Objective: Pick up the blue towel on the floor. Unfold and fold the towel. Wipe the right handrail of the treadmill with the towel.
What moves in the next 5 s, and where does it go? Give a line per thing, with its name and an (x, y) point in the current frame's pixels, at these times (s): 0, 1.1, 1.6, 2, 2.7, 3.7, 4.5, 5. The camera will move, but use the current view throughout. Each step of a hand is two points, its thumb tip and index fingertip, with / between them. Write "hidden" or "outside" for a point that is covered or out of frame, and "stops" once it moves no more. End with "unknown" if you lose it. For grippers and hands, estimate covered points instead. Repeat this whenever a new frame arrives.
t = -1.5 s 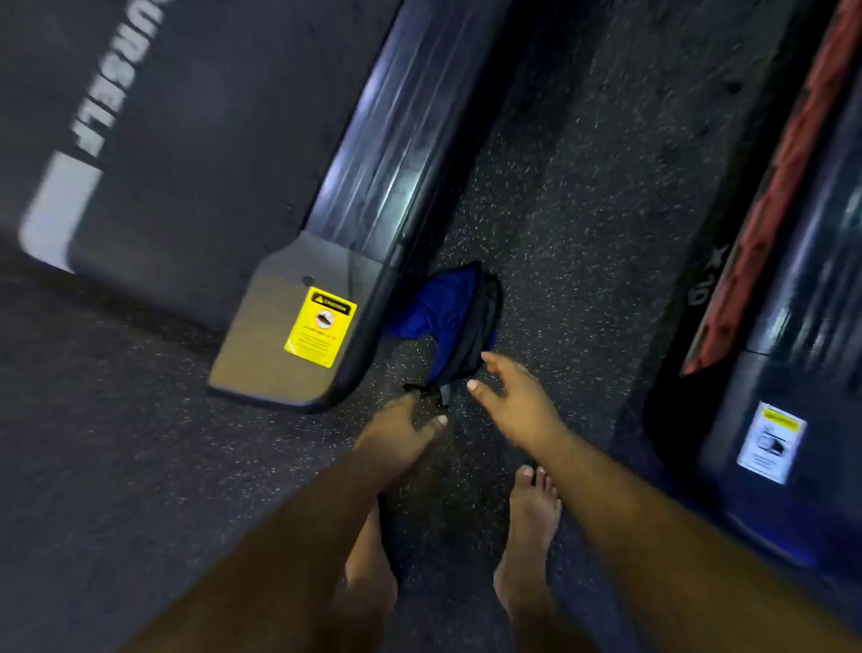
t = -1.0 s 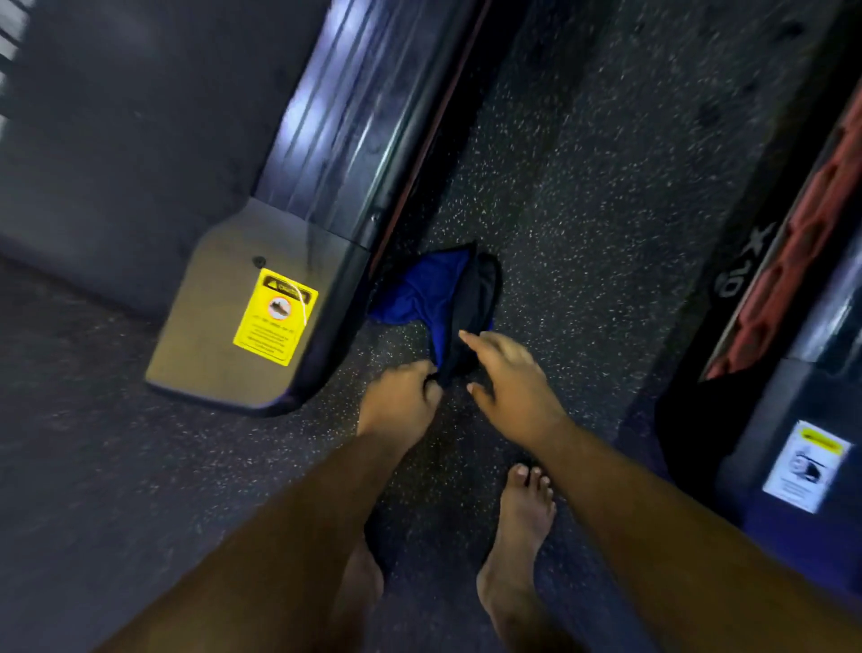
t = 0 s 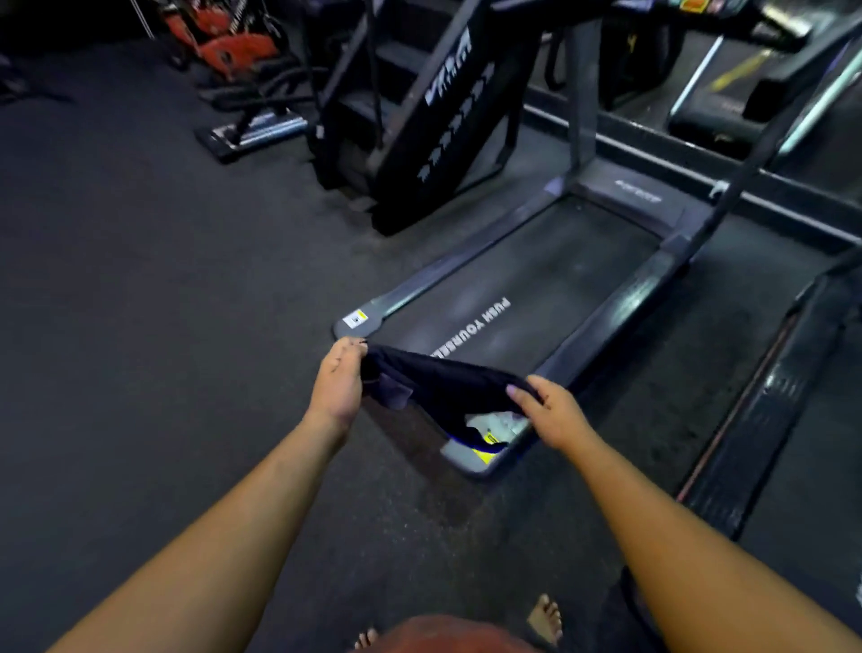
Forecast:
blue towel with black trim: (444, 388) (202, 239) (141, 174) (174, 109) (259, 73) (399, 38) outside (491, 7)
left hand: (360, 351)/(368, 358) (185, 195)/(178, 186) (126, 122)/(132, 112) (147, 49)/(154, 41) (255, 24)/(263, 29) (395, 15)/(398, 15) outside outside
right hand: (501, 388)/(521, 404) (196, 208)/(185, 207) (162, 137)/(168, 109) (189, 54)/(187, 60) (264, 26)/(263, 44) (407, 27)/(410, 26) outside outside

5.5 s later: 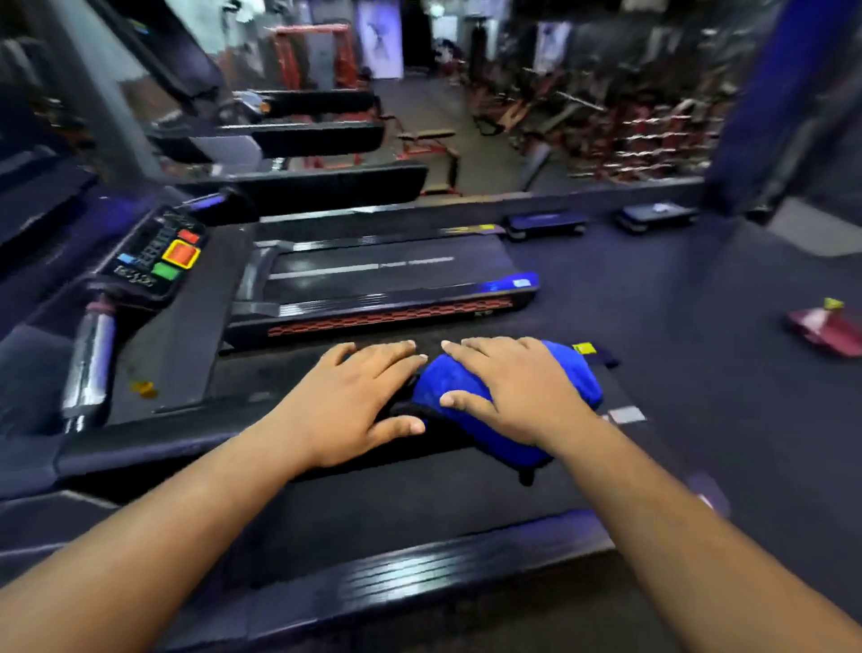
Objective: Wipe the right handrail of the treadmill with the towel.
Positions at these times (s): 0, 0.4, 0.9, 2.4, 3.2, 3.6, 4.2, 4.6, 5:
blue towel with black trim: (509, 400) (483, 414) (429, 416) (445, 410) (249, 459) (249, 452) (398, 437) (367, 414) (342, 428)
left hand: (423, 419)/(417, 358) (350, 465)/(369, 375) (298, 483)/(353, 372) (301, 475)/(347, 355) (129, 460)/(236, 355) (152, 490)/(249, 377) (175, 504)/(268, 397) (193, 499)/(274, 397) (205, 470)/(276, 392)
right hand: (446, 390)/(451, 339) (469, 371)/(492, 345) (392, 393)/(436, 364) (435, 368)/(459, 344) (212, 430)/(278, 404) (227, 418)/(302, 413) (409, 421)/(462, 429) (352, 395)/(392, 361) (319, 396)/(351, 369)

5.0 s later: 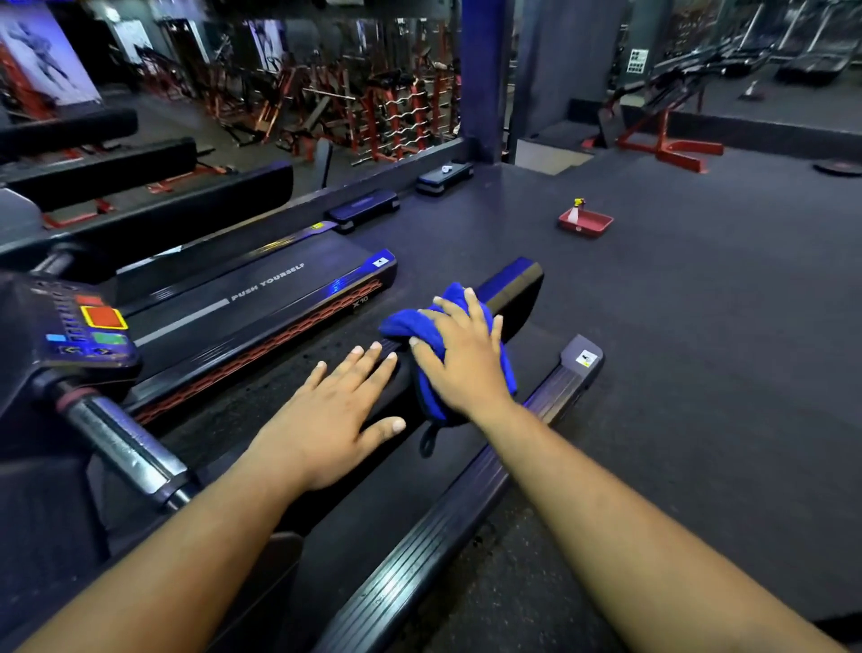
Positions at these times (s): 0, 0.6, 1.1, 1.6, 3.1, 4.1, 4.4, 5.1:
blue towel with black trim: (447, 355) (442, 349) (431, 352) (326, 448) (90, 649) outside outside outside
left hand: (401, 420)/(392, 350) (381, 421)/(360, 332) (304, 508)/(274, 399) (187, 628)/(177, 458) outside outside outside outside
right hand: (419, 339)/(422, 313) (427, 323)/(435, 301) (408, 332)/(422, 313) (277, 430)/(316, 386) (31, 641)/(92, 534) outside outside outside

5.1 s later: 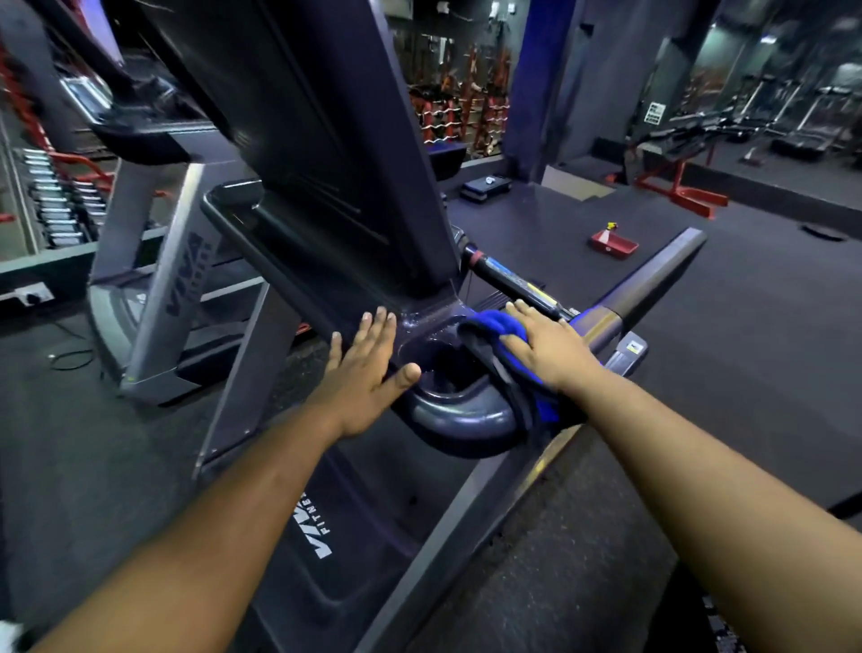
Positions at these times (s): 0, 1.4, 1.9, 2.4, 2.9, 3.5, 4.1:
blue towel with black trim: (516, 364) (486, 342) (506, 370) (497, 361) (482, 358) (415, 379) (462, 379)
left hand: (419, 369)/(393, 313) (395, 348)/(385, 307) (402, 359)/(389, 311) (385, 344)/(389, 309) (385, 346)/(388, 308) (321, 312)/(340, 295) (368, 365)/(366, 319)
right hand: (500, 332)/(510, 310) (426, 357)/(425, 350) (419, 381)/(454, 401) (476, 370)/(468, 323) (456, 355)/(445, 336) (370, 384)/(370, 331) (396, 364)/(440, 382)

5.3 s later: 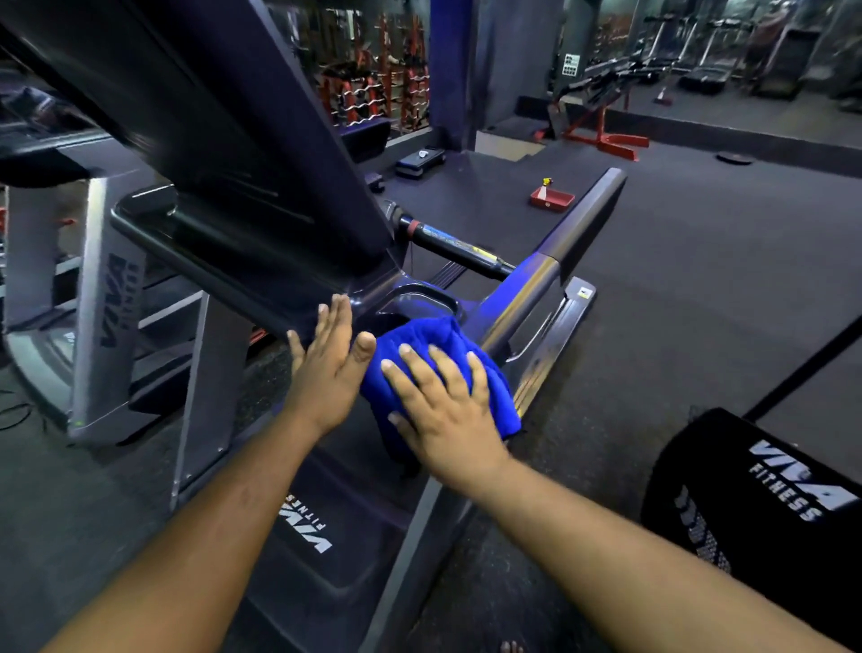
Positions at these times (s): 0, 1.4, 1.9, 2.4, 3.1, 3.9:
blue towel with black trim: (439, 381) (476, 262) (439, 244) (435, 246) (422, 266) (516, 328)
left hand: (370, 339)/(344, 295) (525, 286)/(453, 249) (523, 280)/(447, 249) (524, 276)/(444, 250) (510, 277)/(425, 252) (505, 277)/(436, 250)
right hand: (392, 417)/(390, 366) (464, 266)/(457, 218) (432, 260)/(418, 211) (437, 257)/(412, 214) (424, 275)/(421, 275) (489, 335)/(479, 302)

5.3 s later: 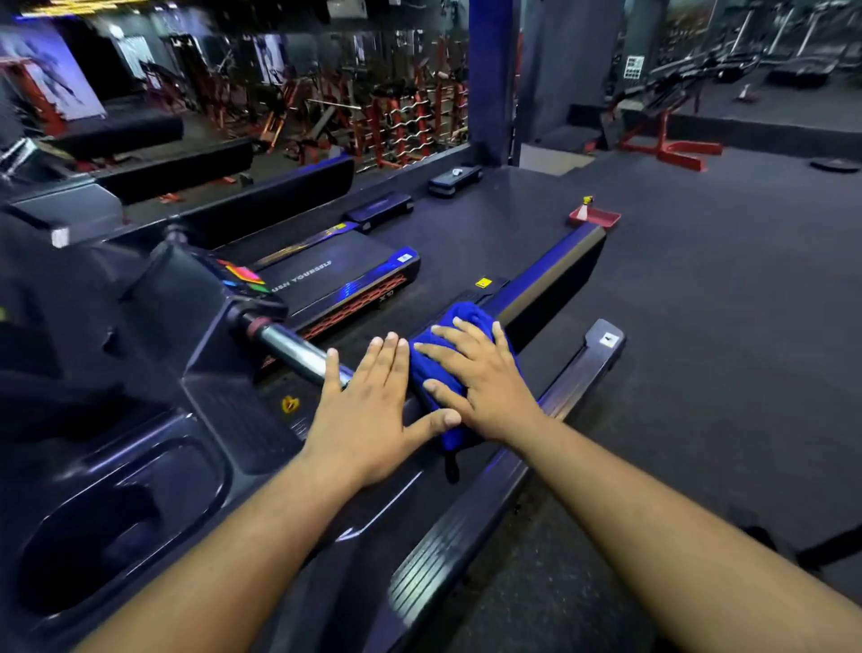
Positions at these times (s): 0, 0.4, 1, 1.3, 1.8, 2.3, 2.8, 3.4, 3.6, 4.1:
blue towel with black trim: (461, 370) (514, 318) (499, 346) (531, 318) (584, 243) (599, 279) (594, 239) (593, 180) (570, 178) (538, 161)
left hand: (457, 409)/(404, 331) (511, 358)/(459, 298) (508, 343)/(461, 293) (513, 356)/(468, 298) (594, 289)/(537, 247) (616, 256)/(563, 222) (622, 233)/(560, 217) (585, 166)/(584, 160) (565, 159)/(566, 152) (525, 142)/(519, 144)
right hand: (437, 369)/(430, 337) (484, 317)/(483, 295) (476, 348)/(503, 317) (540, 302)/(561, 288) (569, 229)/(567, 226) (603, 230)/(581, 244) (586, 220)/(574, 218) (597, 180)/(576, 152) (579, 161)/(567, 143) (540, 135)/(539, 139)

